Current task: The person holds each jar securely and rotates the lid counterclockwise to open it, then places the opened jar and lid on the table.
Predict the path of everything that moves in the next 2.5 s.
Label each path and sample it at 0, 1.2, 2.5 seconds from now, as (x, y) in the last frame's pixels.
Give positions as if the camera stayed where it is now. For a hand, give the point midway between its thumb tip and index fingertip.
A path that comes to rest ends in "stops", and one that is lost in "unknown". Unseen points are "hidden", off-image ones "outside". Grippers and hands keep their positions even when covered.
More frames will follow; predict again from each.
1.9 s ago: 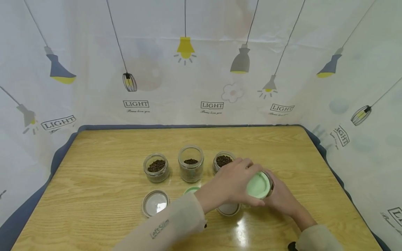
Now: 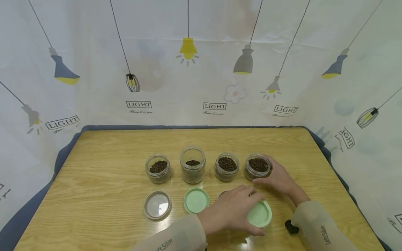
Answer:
mint green lid: (259, 213) (261, 206) (262, 204)
left hand: (263, 212) (264, 205) (261, 199)
right hand: (253, 165) (276, 168) (281, 167)

